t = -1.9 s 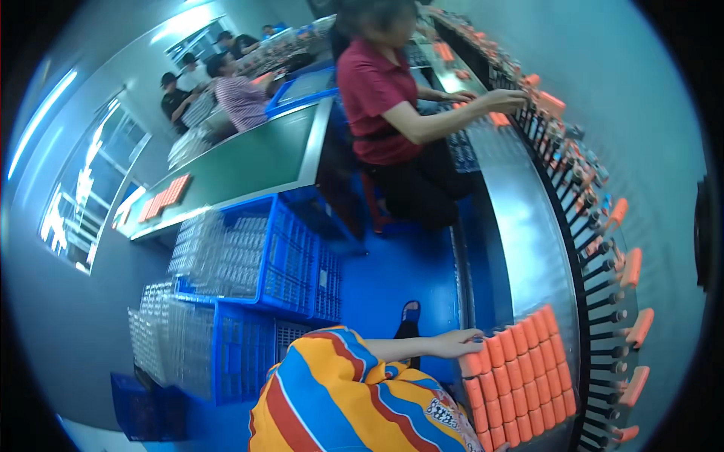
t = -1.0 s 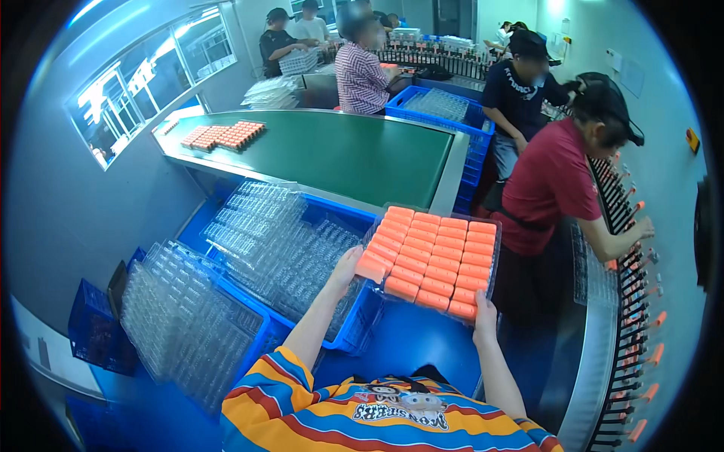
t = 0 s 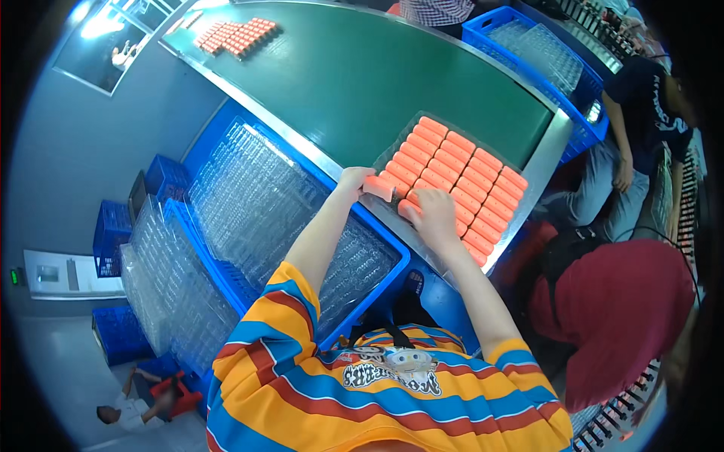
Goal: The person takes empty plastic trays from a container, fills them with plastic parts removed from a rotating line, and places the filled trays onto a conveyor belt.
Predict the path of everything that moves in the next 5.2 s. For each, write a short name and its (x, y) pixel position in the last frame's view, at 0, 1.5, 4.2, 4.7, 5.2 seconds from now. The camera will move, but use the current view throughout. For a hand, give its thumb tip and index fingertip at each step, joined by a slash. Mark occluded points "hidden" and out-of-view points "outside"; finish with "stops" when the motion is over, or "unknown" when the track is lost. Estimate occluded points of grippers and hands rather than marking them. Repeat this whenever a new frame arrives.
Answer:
clear tray full of orange parts: (452, 189) (371, 82) (371, 82) (371, 82) hidden
clear plastic blister tray: hidden (301, 272) outside outside outside
left hand: (372, 170)/(373, 170) (342, 237)/(329, 221) outside outside outside
right hand: (410, 208)/(418, 197) (381, 145)/(375, 121) unknown

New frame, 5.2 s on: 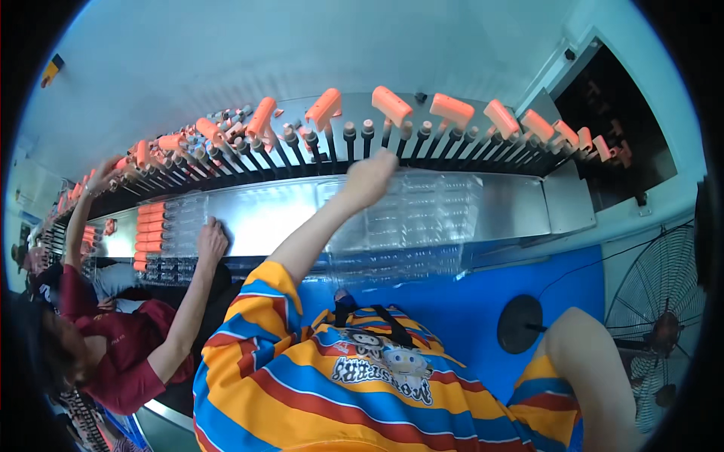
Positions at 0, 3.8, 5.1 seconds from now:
clear plastic blister tray: (398, 226) (539, 215) (539, 215)
left hand: (379, 172)/(382, 167) (661, 176)/(662, 166) (621, 138)/(619, 132)
right hand: outside (652, 162)/(652, 156) (625, 144)/(620, 140)

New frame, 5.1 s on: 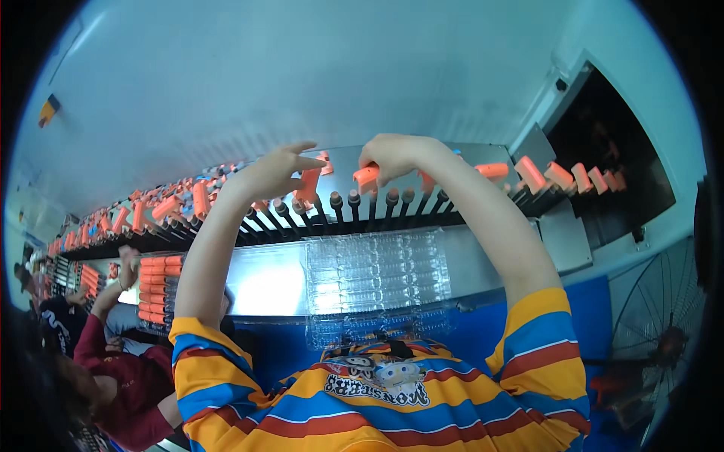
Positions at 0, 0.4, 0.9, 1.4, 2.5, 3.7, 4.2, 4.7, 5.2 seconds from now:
orange plastic shell: (309, 183) (320, 178) (448, 236) (498, 229) (437, 241) stops
orange plastic shell: (368, 175) (370, 182) (499, 214) (512, 229) (472, 236) stops
orange plastic shell: hidden hidden hidden hidden (576, 167) (439, 255) stops
orange plastic shell: hidden hidden hidden hidden (597, 170) (472, 249) stops
orange plastic shell: hidden hidden hidden hidden hidden hidden (567, 171) (553, 165) (575, 243)
orange plastic shell: hidden hidden hidden hidden hidden hidden (649, 174) (658, 185) (581, 240)
left hand: (300, 182)/(318, 168) (317, 189)/(310, 183) (442, 242)/(446, 228) (491, 241)/(498, 226) (573, 174)/(572, 165) (603, 247)/(600, 227) (648, 181)/(648, 172) (651, 180)/(653, 172) (648, 222)/(649, 211)
right hand: (381, 185)/(370, 179) (379, 183)/(376, 181) (501, 218)/(499, 209) (517, 238)/(512, 226) (599, 177)/(599, 170) (619, 235)/(618, 222) (651, 172)/(650, 179) (658, 192)/(660, 183) (657, 214)/(656, 207)

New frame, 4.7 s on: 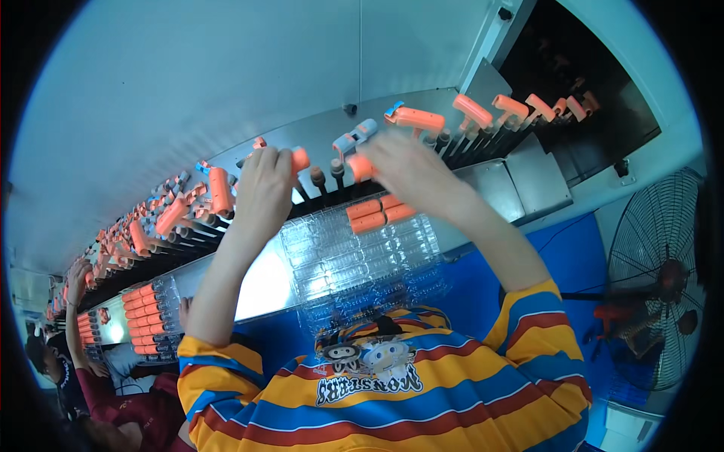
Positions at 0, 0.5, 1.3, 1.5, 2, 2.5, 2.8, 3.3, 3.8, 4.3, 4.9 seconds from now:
orange plastic shell: (293, 160) (394, 234) (472, 210) stops
orange plastic shell: (364, 166) (462, 211) stops
orange plastic shell: hidden hidden (507, 112) (516, 108) (534, 202) (467, 221) stops
orange plastic shell: hidden hidden (534, 111) (538, 108) (552, 195) (509, 207) stops
orange plastic shell: hidden hidden hidden hidden hidden (515, 121) (503, 112) (530, 213) (541, 210) stops
orange plastic shell: hidden hidden hidden hidden hidden (543, 110) (534, 105) (554, 204) (564, 200) stops
left hand: (293, 177)/(293, 159) (423, 228)/(429, 205) (512, 124)/(500, 120) (508, 113)/(509, 107) (532, 210)/(534, 189) (582, 111)/(586, 101) (583, 112)/(583, 106) (594, 195)/(593, 175) (611, 190)/(609, 172) (637, 122)/(642, 116) (630, 111)/(630, 108)
right hand: (381, 178)/(371, 157) (478, 202)/(474, 188) (539, 119)/(539, 118) (546, 114)/(543, 106) (560, 196)/(555, 182) (593, 110)/(590, 113) (595, 113)/(593, 107) (604, 185)/(601, 174) (613, 180)/(610, 162) (641, 122)/(641, 117) (635, 114)/(634, 108)

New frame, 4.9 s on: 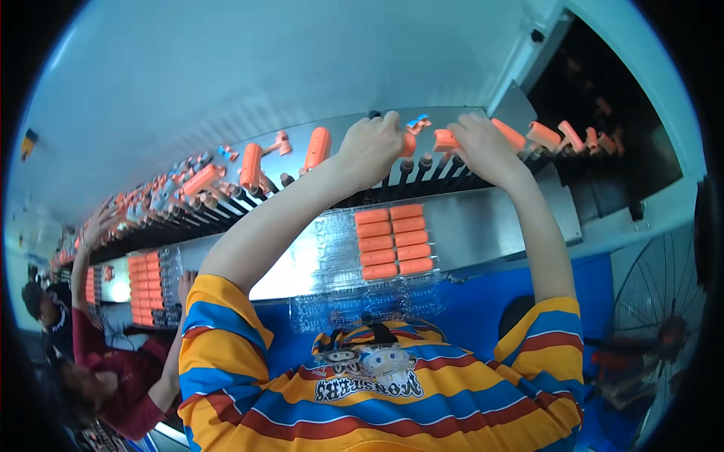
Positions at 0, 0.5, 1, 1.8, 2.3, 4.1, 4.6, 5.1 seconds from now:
orange plastic shell: (403, 144) (387, 157) (390, 209) (660, 187) stops
orange plastic shell: (448, 139) (437, 144) (415, 207) (582, 191) (648, 187) stops
orange plastic shell: hidden hidden hidden (537, 125) (543, 126) hidden (636, 199) (636, 199)
orange plastic shell: hidden hidden hidden (573, 135) (568, 127) (625, 198) stops
orange plastic shell: hidden hidden hidden hidden hidden (676, 155) (663, 150) (655, 198)
orange plastic shell: hidden hidden hidden hidden hidden (672, 152) (664, 148) (649, 200)
left hand: (383, 152)/(385, 147) (391, 166)/(398, 149) (400, 213)/(404, 193) (578, 133)/(566, 122) (577, 136)/(580, 127) (671, 168)/(676, 160) (657, 152)/(654, 147) (647, 204)/(647, 192)
right hand: (456, 151)/(453, 136) (467, 149)/(464, 134) (449, 209)/(441, 194) (601, 141)/(595, 127) (607, 143)/(607, 133) (675, 166)/(673, 167) (662, 154)/(661, 151) (648, 205)/(646, 193)

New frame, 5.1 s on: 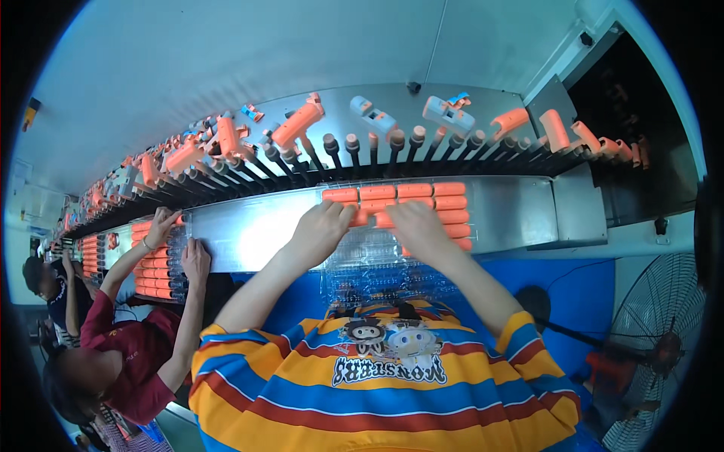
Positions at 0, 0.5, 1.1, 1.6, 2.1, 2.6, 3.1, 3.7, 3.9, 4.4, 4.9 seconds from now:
orange plastic shell: hidden (529, 131) (470, 117) (390, 143) (362, 241) stops
orange plastic shell: hidden (575, 137) (521, 126) (451, 153) (395, 241) stops
orange plastic shell: hidden hidden hidden hidden hidden (587, 132) (548, 124) (391, 262) (417, 263) (502, 266) (502, 266)
orange plastic shell: hidden hidden hidden hidden hidden (567, 131) (523, 116) (400, 259) stops
left hand: (341, 226)/(353, 206) (438, 219)/(451, 194) (495, 129)/(481, 121) (389, 160)/(398, 136) (375, 258)/(381, 232) (559, 183)/(567, 155) (523, 132)/(519, 118) (390, 284)/(390, 249) (406, 284)/(404, 247) (595, 163)/(618, 150) (611, 140)/(616, 132)
right hand: (399, 228)/(391, 207) (525, 190)/(528, 180) (549, 120)/(547, 109) (476, 171)/(471, 143) (425, 251)/(420, 227) (597, 158)/(607, 149) (570, 137)/(576, 128) (421, 272)/(412, 252) (447, 271)/(443, 247) (629, 156)/(627, 165) (635, 152)/(632, 142)

